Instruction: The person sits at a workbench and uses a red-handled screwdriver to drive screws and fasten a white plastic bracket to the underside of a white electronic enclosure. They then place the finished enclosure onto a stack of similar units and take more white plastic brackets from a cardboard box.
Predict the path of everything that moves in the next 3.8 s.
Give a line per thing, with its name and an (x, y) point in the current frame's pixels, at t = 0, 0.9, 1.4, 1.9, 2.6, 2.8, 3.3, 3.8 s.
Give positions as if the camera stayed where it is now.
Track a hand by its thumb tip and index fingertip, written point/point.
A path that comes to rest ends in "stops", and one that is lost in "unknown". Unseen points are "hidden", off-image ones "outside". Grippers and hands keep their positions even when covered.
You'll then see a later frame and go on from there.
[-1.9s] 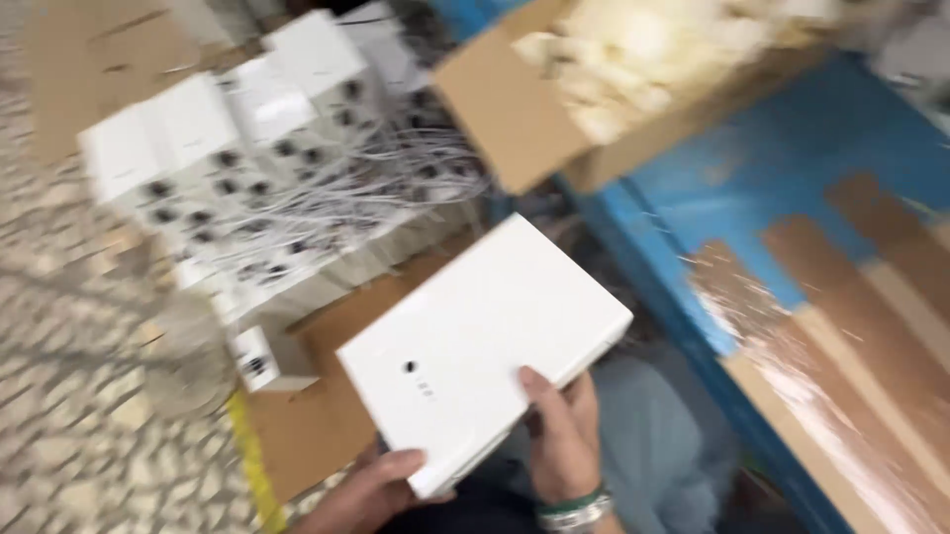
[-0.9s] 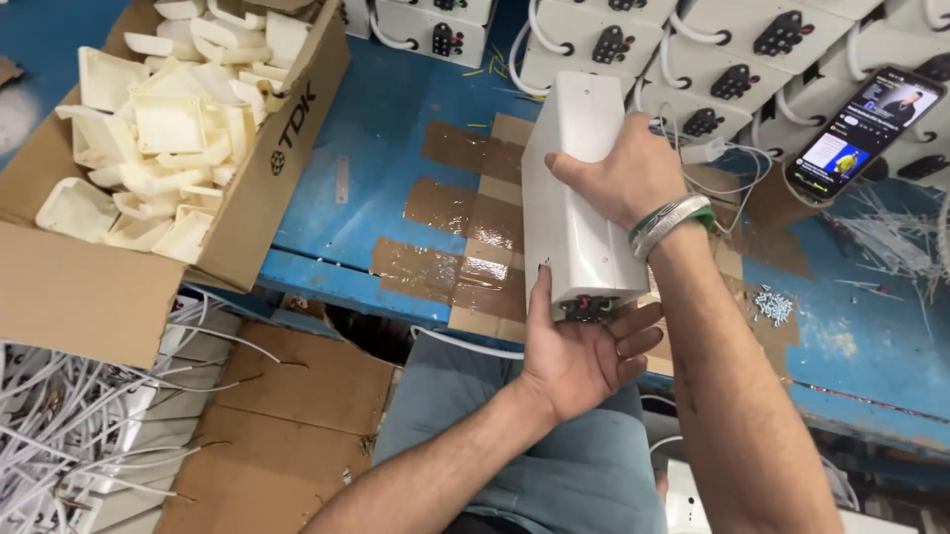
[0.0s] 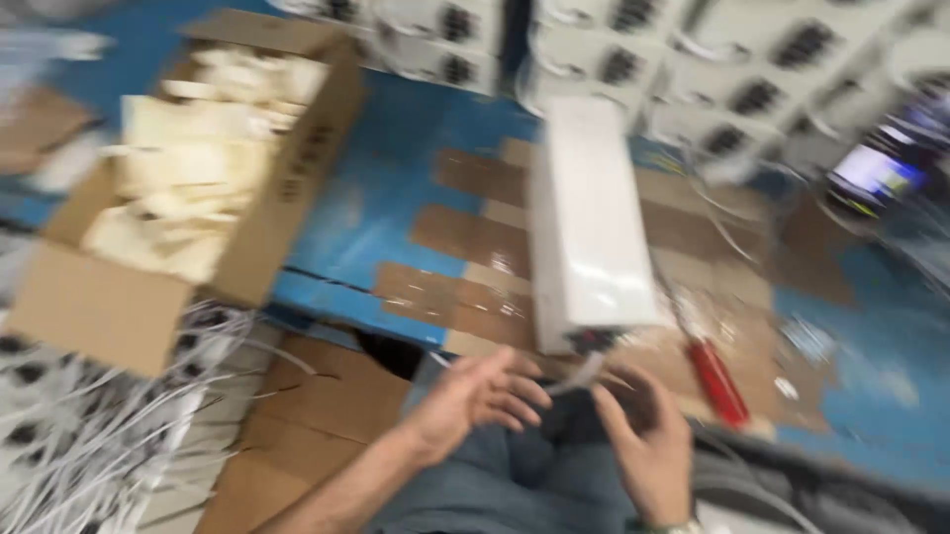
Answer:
white electronic enclosure with cable: (589, 225) (607, 216) (603, 216) (602, 231) (622, 235) stops
white plastic bracket: hidden hidden hidden hidden (607, 447) (605, 440) (553, 496) (533, 497)
red-handled screwdriver: (702, 353) (702, 353) (702, 353) (702, 353) (702, 353) (702, 353) (698, 338) (695, 398)
left hand: (499, 348)/(533, 373) (507, 326)/(525, 337) (181, 153)/(177, 128) (135, 142)/(139, 113) (562, 439)/(590, 416) (578, 440)/(586, 414) (544, 438)/(562, 440) (556, 436)/(567, 452)
right hand: (603, 398)/(618, 369) (580, 333)/(656, 294) (577, 335)/(660, 288) (565, 339)/(641, 297) (581, 468)/(609, 430) (591, 475)/(624, 431) (700, 366)/(728, 350) (714, 412)/(694, 393)

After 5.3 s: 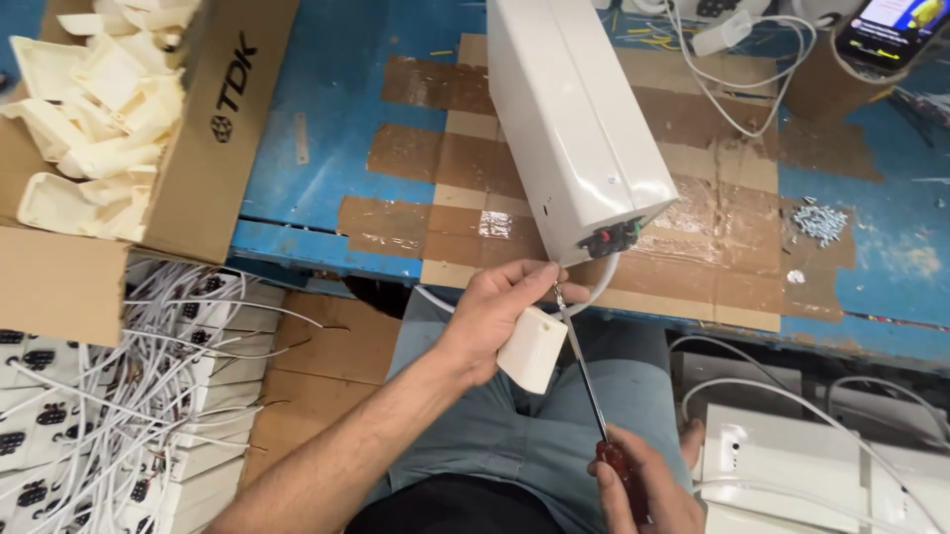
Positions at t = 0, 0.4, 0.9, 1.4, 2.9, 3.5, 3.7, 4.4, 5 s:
white plastic bracket: (533, 349) (530, 347) (554, 370) (606, 346) (623, 266) (615, 244) (616, 243) stops
red-handled screwdriver: (597, 418) (594, 409) (645, 405) (656, 286) (726, 418) (711, 389) (713, 387) (713, 385) (716, 366)
small silver screw: (557, 285) (546, 279) (584, 212) (630, 129) (658, 277) (652, 247) (654, 246) (654, 245) hidden
left hand: (551, 271)/(570, 281) (537, 264)/(560, 275) (540, 277)/(561, 256) (615, 328)/(634, 343) (632, 271)/(630, 268) (639, 245)/(624, 250) (639, 242)/(624, 245) (617, 242)/(623, 248) (619, 240)/(632, 247)
right hand: (603, 462)/(614, 431) (598, 457)/(611, 423) (596, 452)/(628, 412) (623, 367)/(630, 343) (742, 477)/(768, 443) (729, 439)/(750, 409) (730, 437)/(755, 407) (714, 444)/(742, 420) (770, 437)/(773, 416)

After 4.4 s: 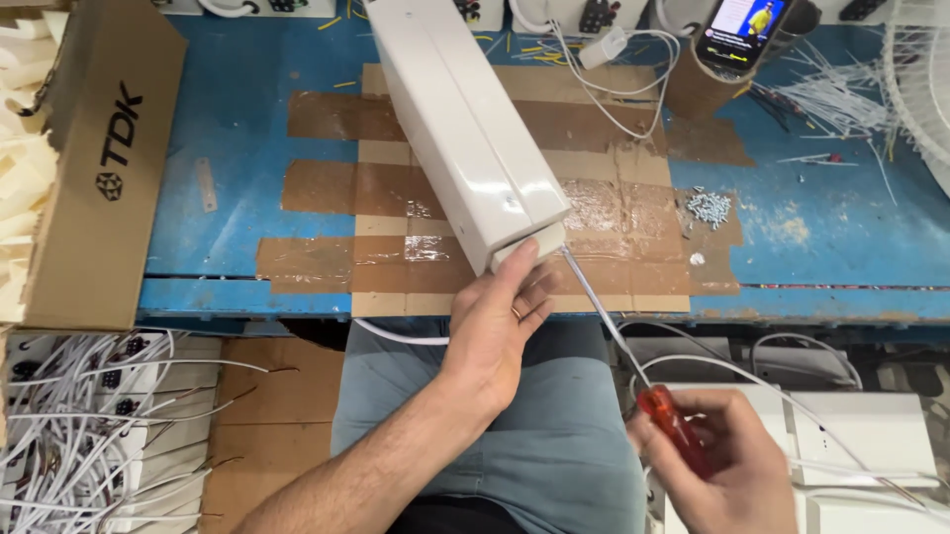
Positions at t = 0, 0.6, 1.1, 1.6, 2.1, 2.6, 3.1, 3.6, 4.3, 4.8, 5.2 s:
white plastic bracket: (531, 245) (523, 247) (522, 248) (519, 248) (510, 247) (508, 242) (509, 246) (510, 245) (506, 236) stops
red-handled screwdriver: (635, 371) (637, 351) (635, 362) (628, 367) (623, 361) (617, 363) (618, 363) (704, 368) (706, 342) (630, 397) (603, 402)
small silver screw: hidden hidden hidden hidden hidden hidden hidden hidden (698, 250) (594, 279) (555, 295)
left hand: (522, 253)/(533, 257) (524, 252)/(541, 255) (521, 256)/(538, 258) (516, 256)/(534, 259) (510, 254)/(529, 256) (506, 250)/(527, 251) (506, 251)/(528, 256) (502, 258)/(523, 255) (493, 300)/(514, 307) (593, 261)/(607, 280) (545, 280)/(566, 284)
right hand: (641, 426)/(662, 399) (690, 409)/(690, 390) (663, 403)/(655, 407) (673, 398)/(626, 413) (657, 387)/(622, 406) (615, 407)/(627, 380) (617, 406)/(636, 375) (690, 411)/(693, 385) (704, 372)/(703, 350) (638, 454)/(642, 413) (609, 448)/(619, 416)

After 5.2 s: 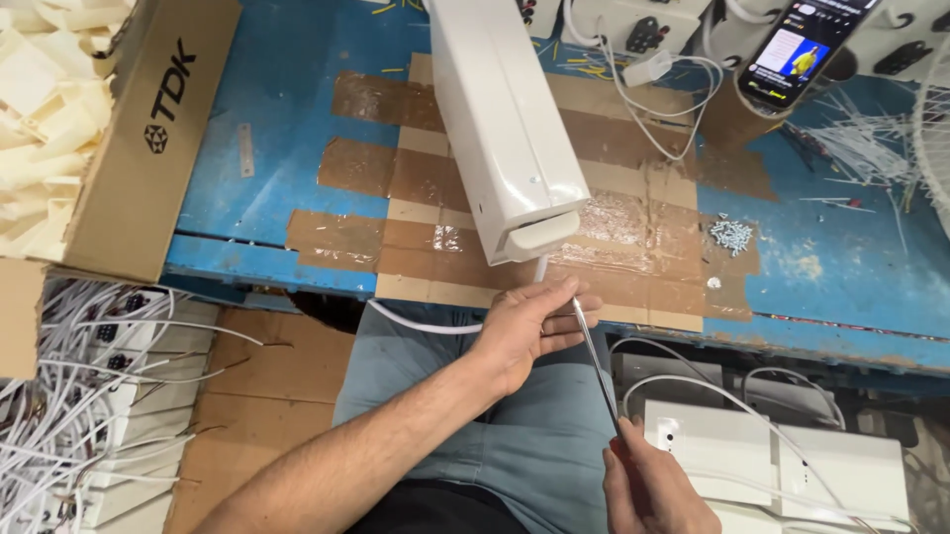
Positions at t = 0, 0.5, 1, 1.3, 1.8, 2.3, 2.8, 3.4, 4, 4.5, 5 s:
white electronic enclosure with cable: (505, 119) (505, 119) (505, 119) (505, 119) (505, 119) (505, 119) (505, 119) (504, 96) (494, 100) stops
white plastic bracket: (540, 234) (540, 234) (543, 231) (531, 235) (526, 237) (520, 237) (529, 232) (575, 223) (573, 223) (562, 215) (560, 213)
red-handled screwdriver: (610, 408) (585, 405) (574, 394) (580, 389) (600, 390) (602, 388) (574, 374) (621, 359) (585, 353) (587, 367) (590, 362)
small silver screw: (574, 300) (547, 270) (536, 277) (521, 271) (526, 268) (523, 266) (535, 267) (554, 263) (532, 254) hidden hidden
left hand: (567, 284)/(586, 291) (519, 279)/(545, 272) (519, 246)/(540, 259) (521, 242)/(533, 235) (516, 247)/(526, 252) (509, 243)/(519, 237) (531, 306)/(520, 308) (558, 264)/(624, 179) (581, 212)/(612, 169) (570, 233)/(605, 170) (567, 225)/(601, 170)
right hand: (611, 453)/(625, 423) (582, 462)/(591, 430) (573, 445)/(584, 412) (577, 431)/(592, 398) (590, 426)/(605, 388) (593, 414)/(610, 382) (593, 417)/(594, 406) (624, 392)/(649, 365) (616, 390)/(629, 376) (628, 392)/(606, 408) (594, 401)/(584, 397)

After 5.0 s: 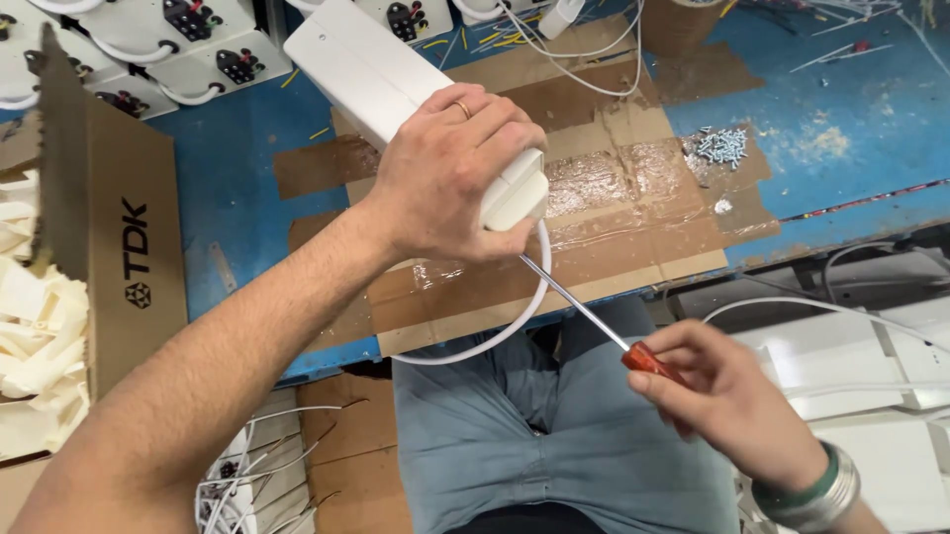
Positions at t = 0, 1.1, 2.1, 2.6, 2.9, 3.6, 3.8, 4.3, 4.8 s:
red-handled screwdriver: (616, 340) (622, 341) (616, 329) (602, 333) (605, 336) (597, 349) (604, 335) (599, 338) (602, 344)
right hand: (634, 381)/(624, 378) (658, 350)/(641, 365) (631, 376)/(639, 352) (628, 363)/(637, 344) (619, 383)/(627, 364) (645, 366)/(597, 374) (626, 371)/(627, 353) (623, 365)/(629, 340) (636, 350)/(613, 373)

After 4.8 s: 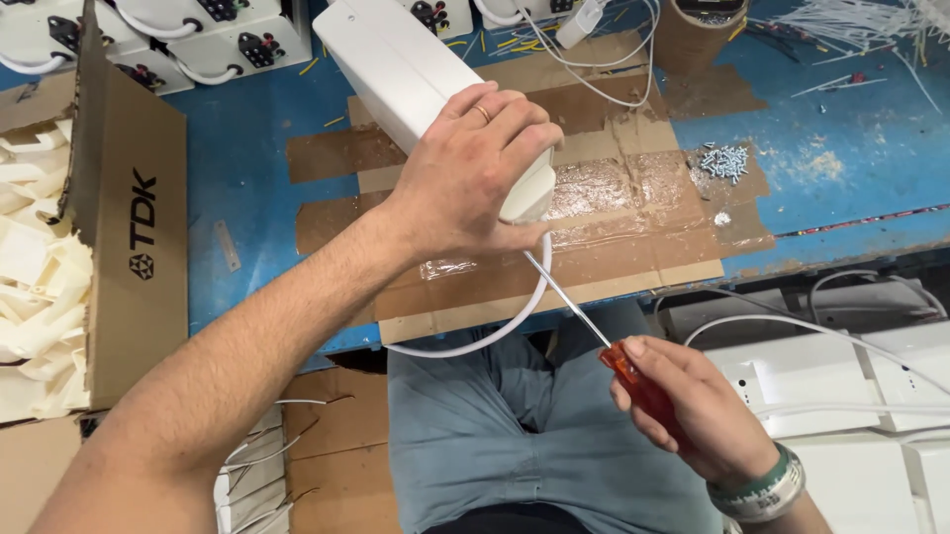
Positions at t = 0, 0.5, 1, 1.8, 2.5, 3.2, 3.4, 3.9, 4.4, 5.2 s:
red-handled screwdriver: (604, 343) (602, 334) (608, 332) (668, 320) (662, 284) (663, 283) (665, 294) (665, 295) (665, 287) (662, 283)
left hand: (534, 223)/(552, 135) (531, 210)/(550, 136) (531, 209)/(551, 136) (542, 198)/(552, 136) (536, 198)/(548, 135) stops
right hand: (637, 350)/(612, 372) (607, 379)/(616, 367) (622, 355)/(633, 338) (714, 384)/(707, 351) (695, 328)/(702, 312) (672, 333)/(691, 306) (688, 308)/(685, 320) (703, 302)/(685, 312) (671, 340)/(681, 311) (681, 325)/(674, 304)

